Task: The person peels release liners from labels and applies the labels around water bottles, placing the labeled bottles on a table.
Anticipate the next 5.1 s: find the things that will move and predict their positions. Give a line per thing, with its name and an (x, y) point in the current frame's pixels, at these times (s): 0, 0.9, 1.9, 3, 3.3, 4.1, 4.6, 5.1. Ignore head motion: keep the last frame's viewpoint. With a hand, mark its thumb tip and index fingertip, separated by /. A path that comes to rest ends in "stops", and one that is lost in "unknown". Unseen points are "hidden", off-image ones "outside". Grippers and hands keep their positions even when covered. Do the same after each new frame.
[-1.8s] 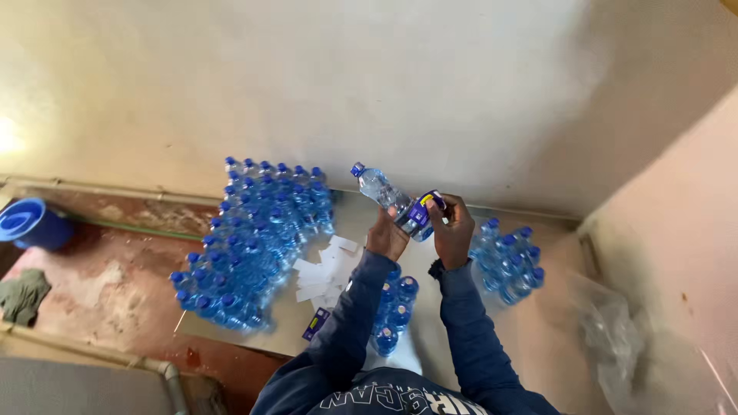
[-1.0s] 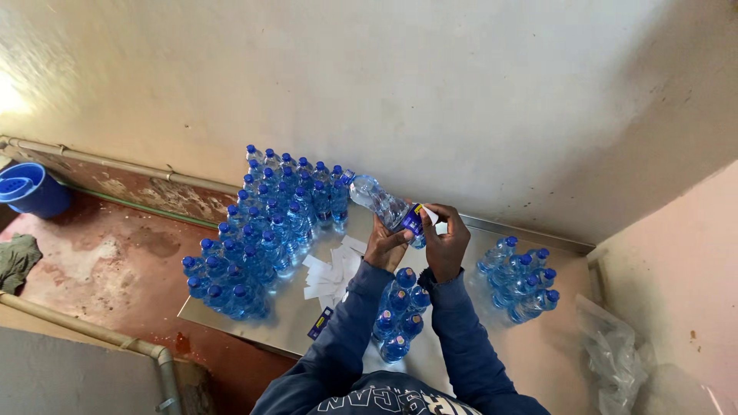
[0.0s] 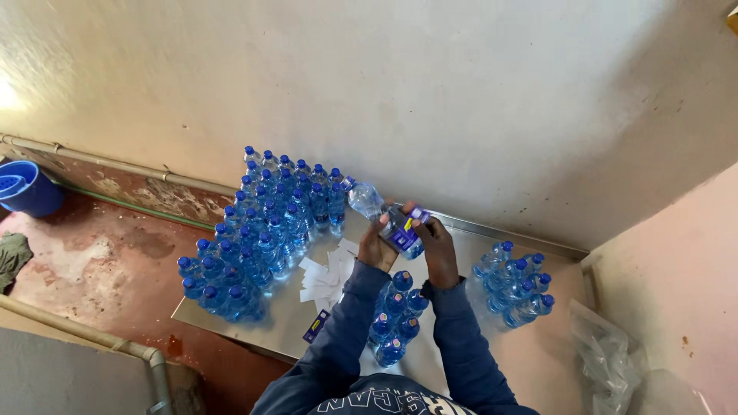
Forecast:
clear water bottle with blue cap: (385, 217) (347, 212) (329, 223) stops
purple and yellow label: (407, 232) hidden hidden (393, 231) (394, 240) (394, 235) (387, 233) (572, 339)
left hand: (385, 216)/(393, 200) (366, 220)/(340, 207) (330, 338)/(327, 322) (400, 231)/(392, 216) (382, 228)/(382, 225) (359, 236)/(360, 235) (384, 230)/(383, 232) (524, 303)/(506, 277)
right hand: (414, 217)/(411, 215) (415, 262)/(424, 247) (432, 290)/(433, 279) (400, 230)/(398, 231) (406, 234)/(402, 236) (402, 226)/(400, 228) (394, 244)/(399, 228) (581, 344)/(584, 342)

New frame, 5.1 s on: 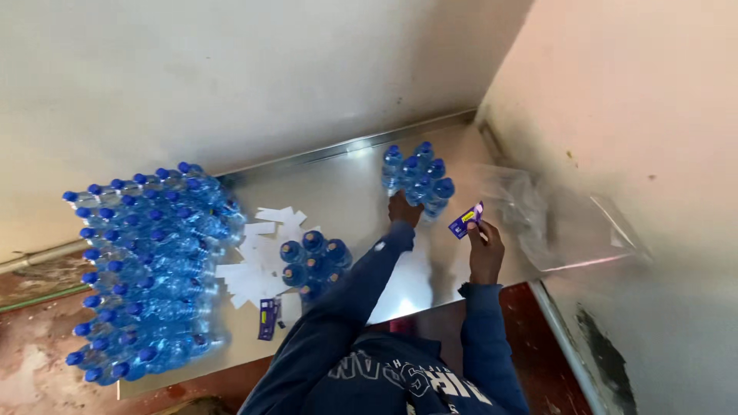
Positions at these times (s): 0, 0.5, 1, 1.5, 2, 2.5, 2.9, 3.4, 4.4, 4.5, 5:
clear water bottle with blue cap: (412, 196) (405, 217) (288, 213) (238, 229) (247, 223) (246, 223) (252, 223) (265, 236) (199, 304) (193, 306) (198, 314)
purple and yellow label: (466, 220) (460, 223) (317, 215) (266, 234) (275, 228) (278, 228) (282, 230) (293, 251) hidden hidden hidden
left hand: (426, 200)/(402, 184) (423, 228)/(397, 195) (318, 236)/(276, 199) (275, 245)/(225, 221) (281, 238)/(232, 213) (279, 241)/(232, 212) (285, 241)/(239, 213) (260, 238)/(262, 210) (210, 300)/(174, 296) (201, 301)/(166, 300) (276, 331)/(257, 318)
right hand: (473, 222)/(477, 216) (463, 224)/(465, 218) (326, 203)/(328, 192) (266, 227)/(261, 216) (276, 225)/(267, 216) (281, 220)/(277, 211) (286, 223)/(282, 212) (287, 230)/(284, 226) (277, 311)/(266, 288) (283, 306)/(273, 285) (308, 278)/(297, 260)

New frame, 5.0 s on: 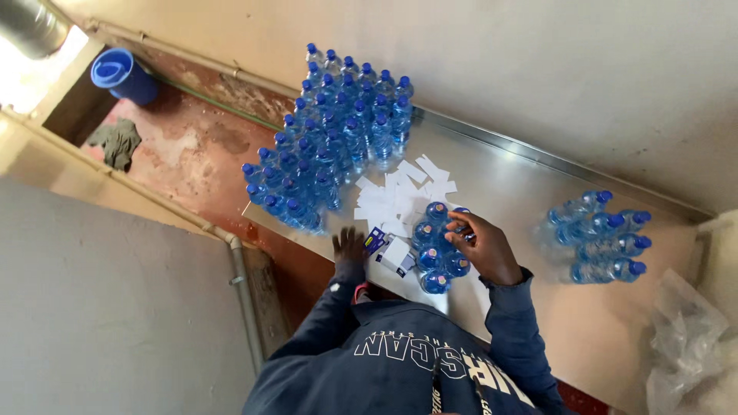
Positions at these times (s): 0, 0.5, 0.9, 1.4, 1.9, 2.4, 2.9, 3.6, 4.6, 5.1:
purple and yellow label: hidden (376, 242) (435, 171) (476, 142) (460, 157) (447, 151) (440, 147) (455, 151) (429, 162) (428, 163)
left hand: (370, 250)/(366, 229) (374, 242)/(370, 241) (429, 181)/(422, 181) (456, 140)/(439, 115) (451, 147)/(450, 138) (449, 150)/(445, 150) (437, 151)/(439, 154) (407, 145)/(412, 142) (411, 149)/(415, 151) (411, 150)/(416, 152)
right hand: (450, 234)/(449, 214) (445, 240)/(443, 218) (451, 174)/(448, 172) (486, 139)/(486, 142) (469, 151)/(472, 150) (453, 145)/(448, 142) (449, 143)/(442, 138) (473, 147)/(469, 144) (436, 147)/(432, 149) (432, 148)/(431, 151)

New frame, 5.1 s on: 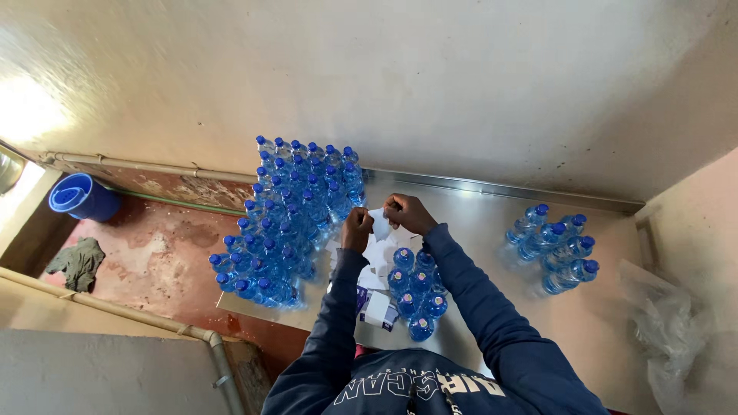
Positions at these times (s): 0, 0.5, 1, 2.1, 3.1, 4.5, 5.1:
clear water bottle with blue cap: hidden hidden hidden (503, 231) (390, 206) (385, 197) (363, 185)
purple and yellow label: (383, 221) (394, 224) (441, 226) (568, 259) (400, 227) hidden hidden
white release liner: (374, 220) (356, 219) hidden hidden hidden hidden hidden
left hand: (366, 213)/(370, 214) (343, 218)/(346, 214) (439, 223)/(440, 225) (515, 242)/(520, 243) (407, 242)/(384, 199) (389, 200)/(375, 180) (361, 202)/(363, 189)
right hand: (383, 208)/(382, 210) (396, 211)/(405, 214) (445, 236)/(445, 227) (575, 261)/(582, 259) (407, 230)/(416, 222) (427, 265)/(445, 249) (444, 307)/(452, 288)

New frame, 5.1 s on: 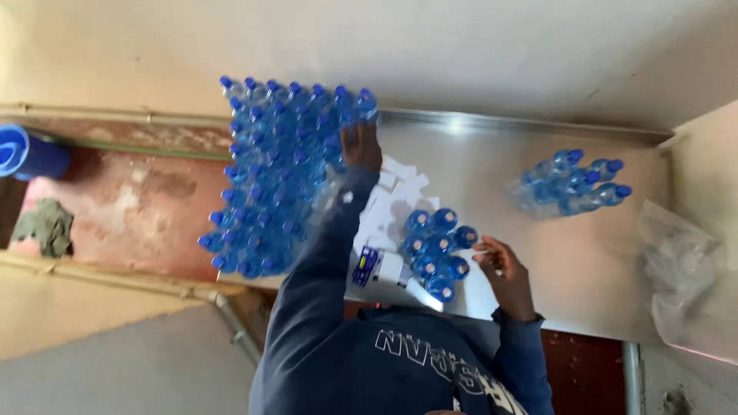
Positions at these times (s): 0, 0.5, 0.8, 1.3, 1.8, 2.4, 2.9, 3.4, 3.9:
purple and yellow label: hidden hidden hidden hidden hidden hidden (482, 270) (497, 224) (450, 185)
stack of purple labels: (364, 266) (367, 268) (364, 259) (509, 247) (487, 267) (482, 273) (477, 264) (481, 269) (481, 269)
left hand: (369, 137)/(371, 122) (370, 283)/(363, 271) (360, 271)/(358, 268) (493, 254)/(495, 246) (487, 231)/(493, 215) (477, 203)/(485, 192) (479, 213)/(486, 204) (491, 221)/(490, 216) (437, 189)/(439, 179)
right hand: (479, 258)/(485, 236) (459, 266)/(458, 246) (460, 281)/(458, 262) (503, 253)/(491, 246) (484, 271)/(485, 273) (482, 282)/(494, 265) (478, 295)/(491, 267) (505, 213)/(504, 197) (466, 186)/(463, 185)

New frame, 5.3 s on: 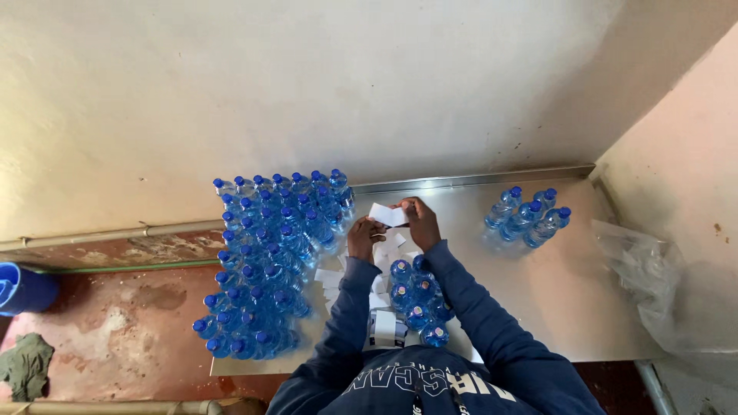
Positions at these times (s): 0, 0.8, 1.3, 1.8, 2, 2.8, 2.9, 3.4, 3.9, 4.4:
clear water bottle with blue cap: (504, 207) (504, 207) (511, 206) (420, 183) (415, 190) (410, 197) (410, 197) (409, 199) (410, 202) (399, 205)
purple and yellow label: (397, 216) (487, 214) (568, 275) (493, 228) (461, 221) (423, 227) (423, 228) (422, 229) (419, 231) (411, 232)
left hand: (371, 220)/(375, 216) (488, 195)/(478, 191) (543, 207)/(531, 183) (408, 169)/(432, 164) (417, 190)/(417, 171) (417, 231)/(406, 177) (419, 229)/(406, 176) (418, 228)/(404, 177) (413, 209)/(410, 180) (401, 205)/(403, 184)
right hand: (402, 200)/(396, 204) (491, 215)/(495, 206) (568, 276)/(574, 272) (488, 220)/(490, 216) (456, 218)/(457, 210) (419, 219)/(425, 223) (419, 219)/(425, 222) (420, 221)/(424, 223) (423, 229)/(430, 218) (418, 215)/(419, 200)

